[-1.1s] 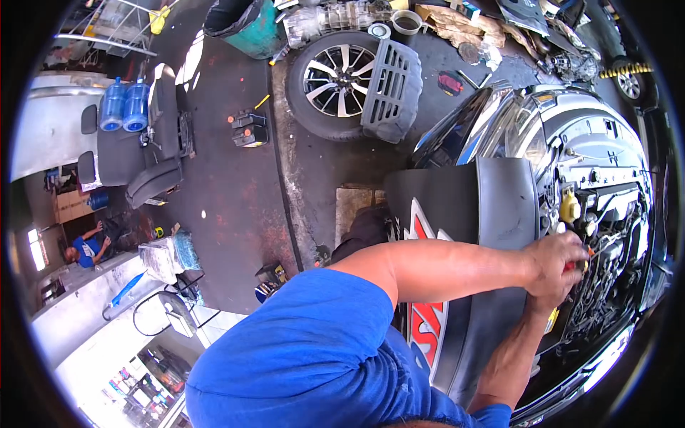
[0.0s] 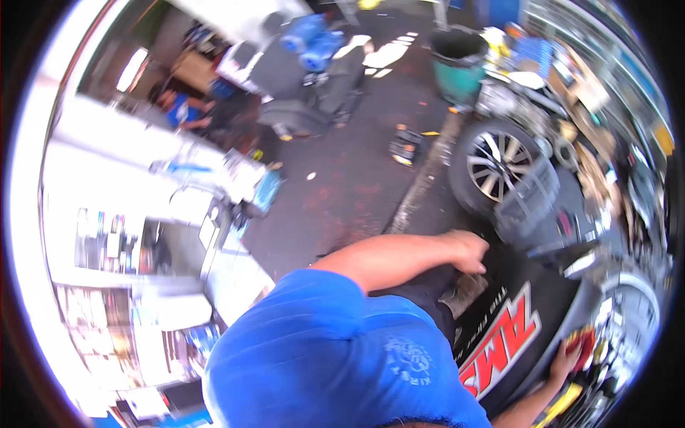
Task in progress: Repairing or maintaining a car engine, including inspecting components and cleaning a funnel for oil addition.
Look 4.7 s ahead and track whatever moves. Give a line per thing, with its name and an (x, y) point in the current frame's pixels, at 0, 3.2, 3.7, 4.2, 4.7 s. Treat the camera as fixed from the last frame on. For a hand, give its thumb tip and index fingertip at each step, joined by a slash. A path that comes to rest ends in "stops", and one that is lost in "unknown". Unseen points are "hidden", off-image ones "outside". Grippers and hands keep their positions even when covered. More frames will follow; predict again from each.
red and yellow rag: (580, 348) hidden (576, 362) stops

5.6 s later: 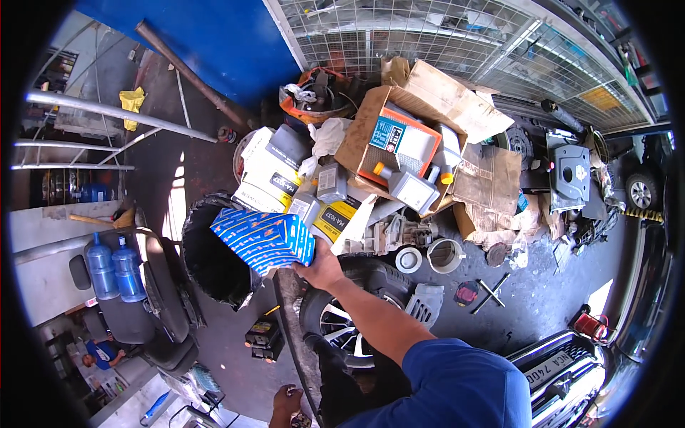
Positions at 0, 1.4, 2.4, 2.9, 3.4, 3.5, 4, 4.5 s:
blue patterned parts box: (264, 238) (280, 151) stops
grey oil bottle: (411, 189) (359, 168) (325, 189) stops
orange-rimmed air filter: (409, 147) (409, 147) (417, 150) (447, 161) (501, 211) stops
left hand: (301, 393)/(293, 390) (291, 381)/(283, 373) (286, 387)/(279, 382) (260, 389)/(262, 385) (244, 361)/(240, 354) (248, 350)/(243, 344) (272, 313)/(268, 305) (352, 281)/(347, 266)
right hand: (295, 263)/(308, 235) (388, 155)/(394, 159) (355, 190)/(380, 178) (379, 171)/(405, 170) (375, 220)/(386, 212) (369, 250)/(377, 243) (413, 364)/(417, 364) (412, 393)/(410, 391)

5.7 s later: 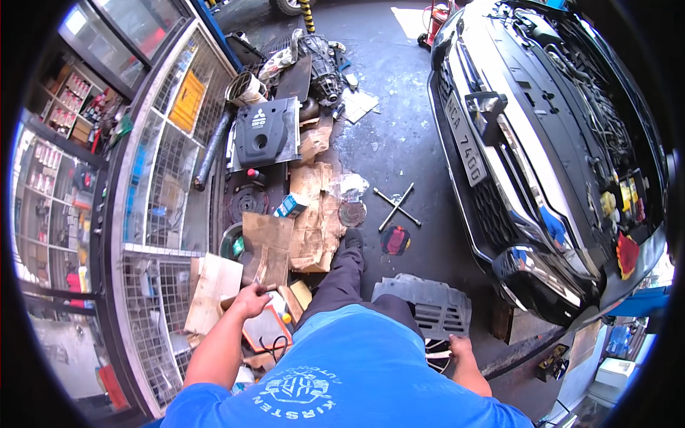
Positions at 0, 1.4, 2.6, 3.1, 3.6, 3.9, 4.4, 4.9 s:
left hand: (271, 294)/(264, 289) (324, 74)/(317, 81) outside outside outside outside (275, 2)/(273, 8) (242, 13)/(242, 16)
right hand: (450, 334)/(451, 338) (387, 38)/(392, 42) outside outside outside outside outside (238, 1)/(240, 3)

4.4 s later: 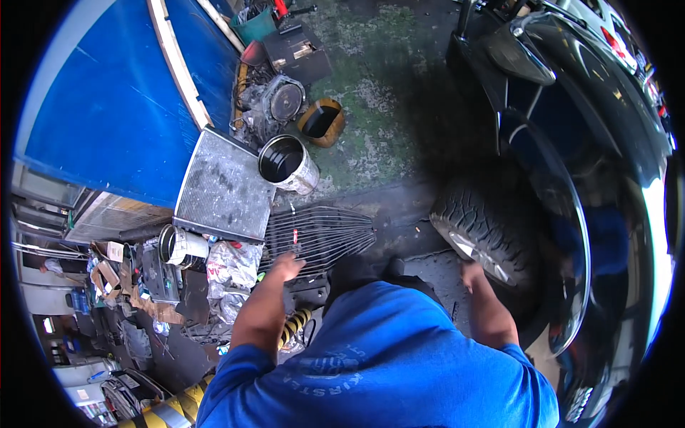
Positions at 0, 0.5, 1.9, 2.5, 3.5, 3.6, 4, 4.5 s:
left hand: (299, 266)/(289, 260) (281, 166)/(278, 170) outside outside (550, 18)/(548, 19) (554, 23)/(552, 24) (571, 41)/(569, 41) (596, 54)/(594, 54)
right hand: (454, 263)/(456, 262) (387, 93)/(395, 98) (467, 21)/(467, 27) (511, 18)/(511, 22) (560, 47)/(559, 50) (568, 52)/(568, 56) (591, 65)/(591, 71) (604, 89)/(603, 93)

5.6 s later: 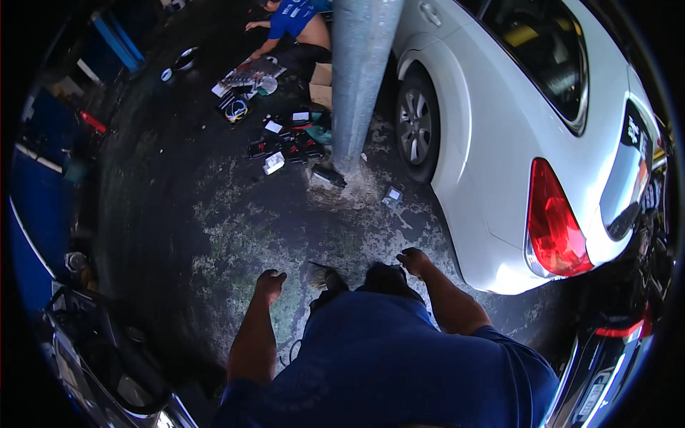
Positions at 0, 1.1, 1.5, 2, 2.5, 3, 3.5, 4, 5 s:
black funnel: hidden (330, 111) (322, 116) (302, 94) (292, 81) (293, 152) (297, 216) (285, 230) (179, 158)
red spout tube: hidden (304, 117) (297, 119) (302, 92) (269, 60) (290, 89) (310, 141) (325, 161) (121, 203)
left hand: (286, 273)/(277, 271) (237, 224)/(234, 232) (231, 220)/(228, 226) (230, 171)/(229, 177) (269, 87)/(275, 98) (312, 114)/(312, 122) (320, 179)/(318, 180) (318, 204)/(316, 208) (124, 204)/(130, 211)
right hand: (397, 257)/(402, 252) (321, 128)/(325, 130) (328, 121)/(325, 125) (309, 105)/(315, 106) (289, 100)/(294, 101) (275, 179)/(272, 179) (284, 231)/(289, 230) (284, 249)/(287, 243) (182, 174)/(183, 174)

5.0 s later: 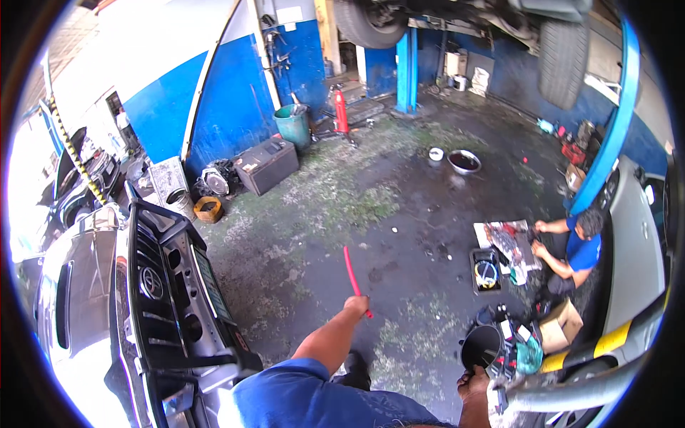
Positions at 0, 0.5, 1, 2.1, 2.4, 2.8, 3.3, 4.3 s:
black funnel: (483, 348) (407, 246) (361, 163) (343, 109) (332, 98) (320, 91) (318, 90) (307, 80)
red spout tube: (353, 280) (253, 250) (229, 196) (249, 59) (251, 37) (253, 28) stops
left hand: (364, 296)/(362, 307) (259, 252)/(258, 256) (223, 193)/(223, 194) (244, 60)/(241, 60) (245, 38)/(243, 38) (248, 26)/(246, 26) (246, 23)/(243, 24) (248, 62)/(245, 65)
right hand: (473, 365)/(473, 365) (411, 261)/(410, 263) (366, 170)/(365, 173) (345, 112)/(344, 113) (334, 100)/(333, 101) (321, 93)/(320, 94) (319, 92)/(319, 93) (310, 81)/(311, 82)

